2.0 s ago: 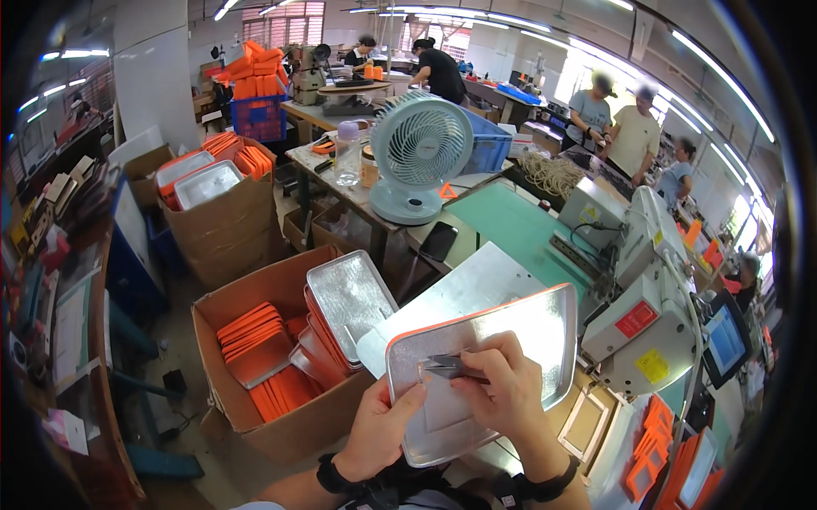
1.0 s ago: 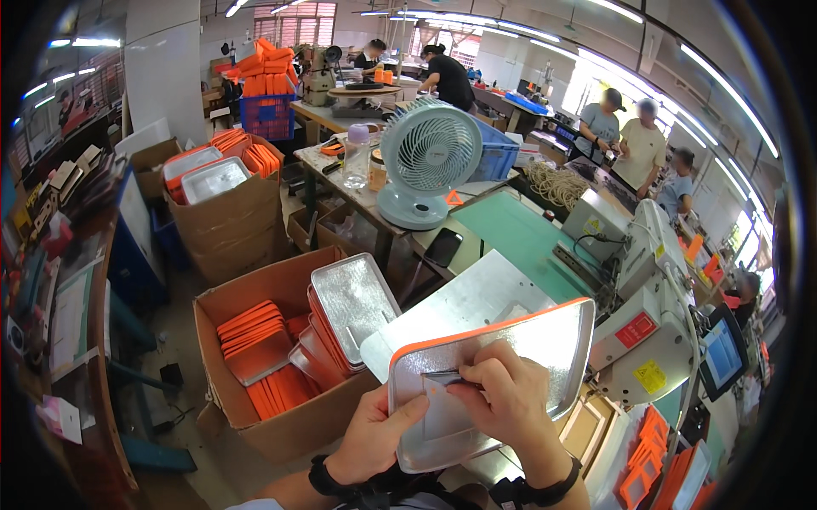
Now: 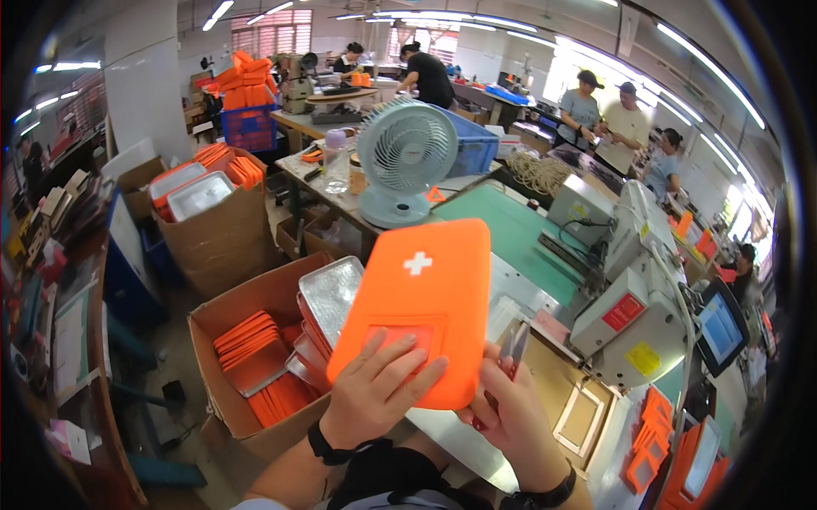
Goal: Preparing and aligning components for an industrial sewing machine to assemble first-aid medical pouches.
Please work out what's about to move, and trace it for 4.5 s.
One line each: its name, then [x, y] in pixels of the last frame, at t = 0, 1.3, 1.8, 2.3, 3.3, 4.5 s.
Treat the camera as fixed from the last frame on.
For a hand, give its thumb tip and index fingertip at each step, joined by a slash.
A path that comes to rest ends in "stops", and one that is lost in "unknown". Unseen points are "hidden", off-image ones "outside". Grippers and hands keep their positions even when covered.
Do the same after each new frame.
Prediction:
orange first-aid pouch shell with white cross and silver lining: [415, 312] [411, 300] [419, 301] [416, 298] [412, 295] [409, 297]
red-handled thread snips: [513, 353] [507, 359] [537, 342] [495, 359] [493, 363] [483, 384]
left hand: [412, 380]/[431, 355] [417, 397]/[414, 364] [423, 402]/[423, 369] [428, 408]/[425, 380] [423, 403]/[421, 372] [424, 395]/[420, 360]
right hand: [474, 367]/[458, 354] [476, 361]/[485, 357] [497, 358]/[497, 367] [479, 367]/[483, 365] [477, 367]/[483, 361] [478, 380]/[479, 376]

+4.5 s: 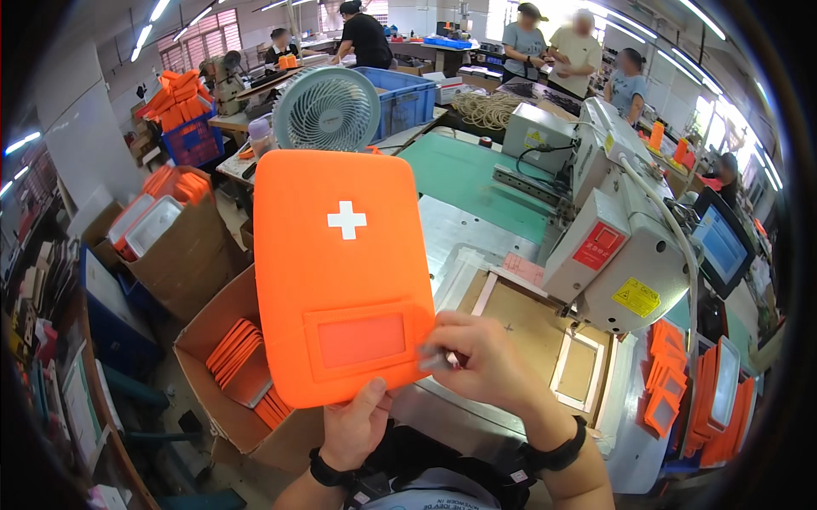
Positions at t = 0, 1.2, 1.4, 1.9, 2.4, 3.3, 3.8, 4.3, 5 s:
orange first-aid pouch shell with white cross and silver lining: [345, 275] [353, 273] [348, 272] [355, 275] [399, 266] stops
red-handled thread snips: [440, 360] [496, 320] [464, 355] [443, 432] [558, 429] hidden hidden hidden hidden
left hand: [379, 383]/[366, 345] [379, 384]/[368, 348] [368, 372]/[361, 335] [353, 349]/[348, 315] [374, 302]/[354, 274] [224, 256]/[228, 248] [249, 207]/[240, 189] [257, 209]/[248, 187] [253, 185]/[251, 184]
right hand: [434, 356]/[434, 351] [457, 333]/[462, 329] [443, 365]/[433, 356] [455, 434]/[451, 412] [562, 440]/[566, 417] [577, 446]/[586, 428] unknown

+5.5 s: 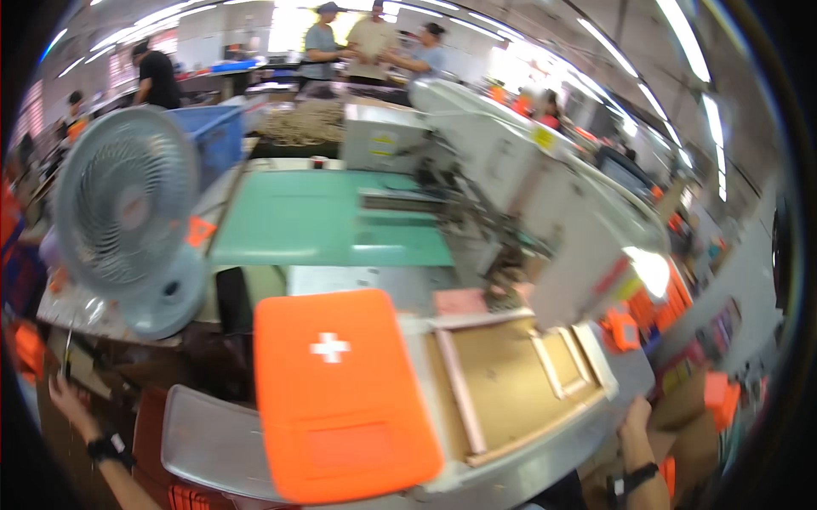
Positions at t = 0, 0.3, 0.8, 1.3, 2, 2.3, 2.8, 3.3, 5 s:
long screwdriver with black and yellow handle: [68, 347] [83, 399] hidden [611, 467] [615, 439] [606, 422] [607, 420] [610, 409] [602, 407]
right hand: [632, 391]/[628, 396] [649, 394]/[653, 384] [607, 363]/[613, 344] [598, 492]/[575, 473] [644, 483]/[617, 483] [630, 485]/[602, 490] [630, 462]/[625, 440] [614, 237]/[626, 212] [612, 448]/[589, 447]

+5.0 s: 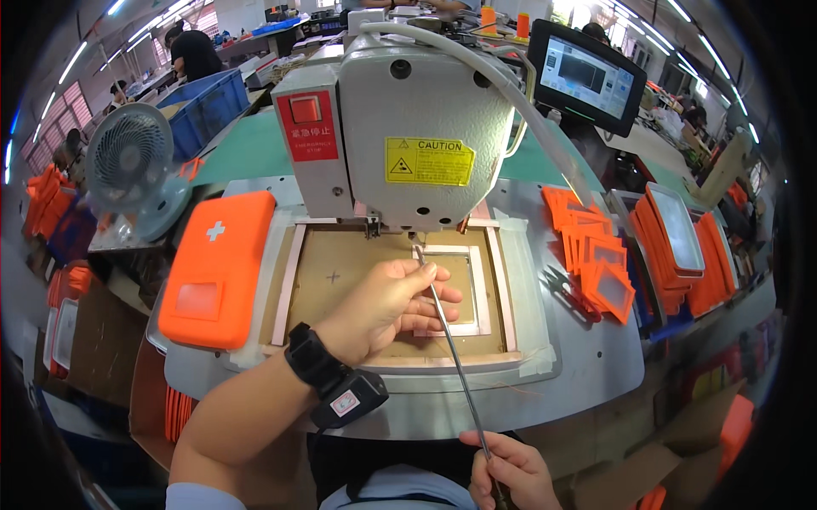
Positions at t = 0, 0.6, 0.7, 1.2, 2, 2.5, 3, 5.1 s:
long screwdriver with black and yellow handle: [462, 380] [456, 378] [452, 375] [441, 380] [432, 387] [436, 383] [448, 384] [456, 381]
left hand: [430, 268]/[440, 281] [425, 256]/[445, 262] [423, 253]/[444, 259] [422, 251]/[437, 254] [419, 251]/[434, 250] [405, 244]/[416, 233] stops
right hand: [491, 459]/[466, 437] [494, 493]/[453, 469] [483, 493]/[448, 467] [463, 502]/[431, 469] [428, 501]/[429, 451] [440, 501]/[438, 452] [446, 500]/[448, 450] [453, 488]/[447, 451]

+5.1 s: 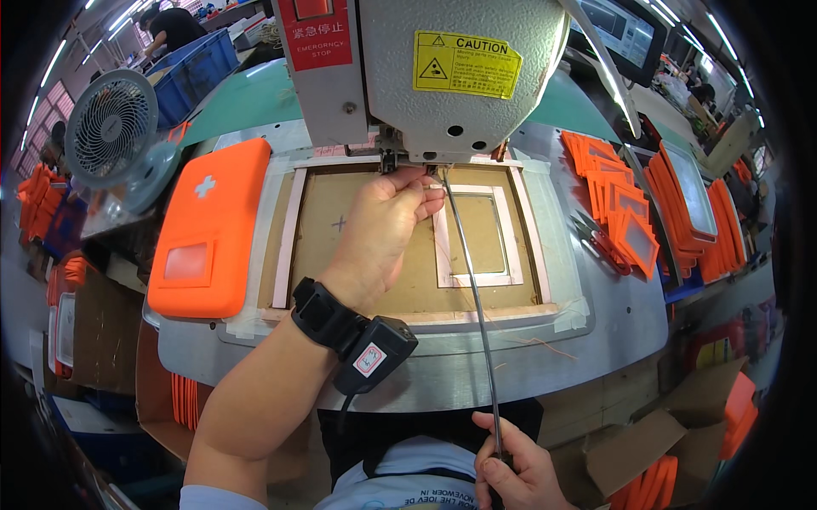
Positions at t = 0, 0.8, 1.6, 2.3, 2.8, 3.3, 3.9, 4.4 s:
long screwdriver with black and yellow handle: [484, 338] [485, 335] [486, 339] [476, 343] [474, 341] [468, 344] [461, 354] [459, 357]
left hand: [423, 182]/[434, 171] [425, 182]/[434, 171] [434, 187]/[437, 176] [437, 182]/[439, 174] [438, 187]/[437, 176] [440, 182]/[443, 175] [432, 183]/[431, 181] [440, 193]/[453, 206]
right hand: [486, 462]/[477, 419] [489, 458]/[478, 419] [492, 470]/[481, 431] [490, 466]/[471, 429] [489, 469]/[464, 432] [482, 473]/[450, 450] [474, 466]/[441, 459] [464, 486]/[440, 463]

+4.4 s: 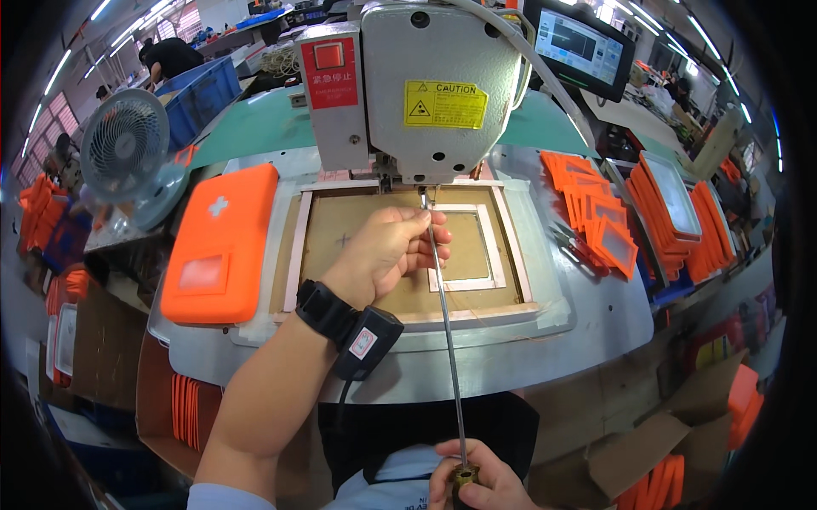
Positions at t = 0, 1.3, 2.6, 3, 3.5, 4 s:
long screwdriver with black and yellow handle: [451, 351] [432, 342] [438, 348] [435, 342] [448, 335] [320, 359]
left hand: [428, 211]/[440, 222] [300, 65]/[348, 82] [298, 61]/[340, 67] [298, 62]/[342, 68] [307, 91]/[311, 86] [388, 498]/[402, 447]
right hand: [462, 471]/[439, 452] [423, 472]/[406, 483] [454, 447]/[424, 484] [439, 449]/[435, 494] [465, 444]/[452, 474] [448, 492]/[425, 449]

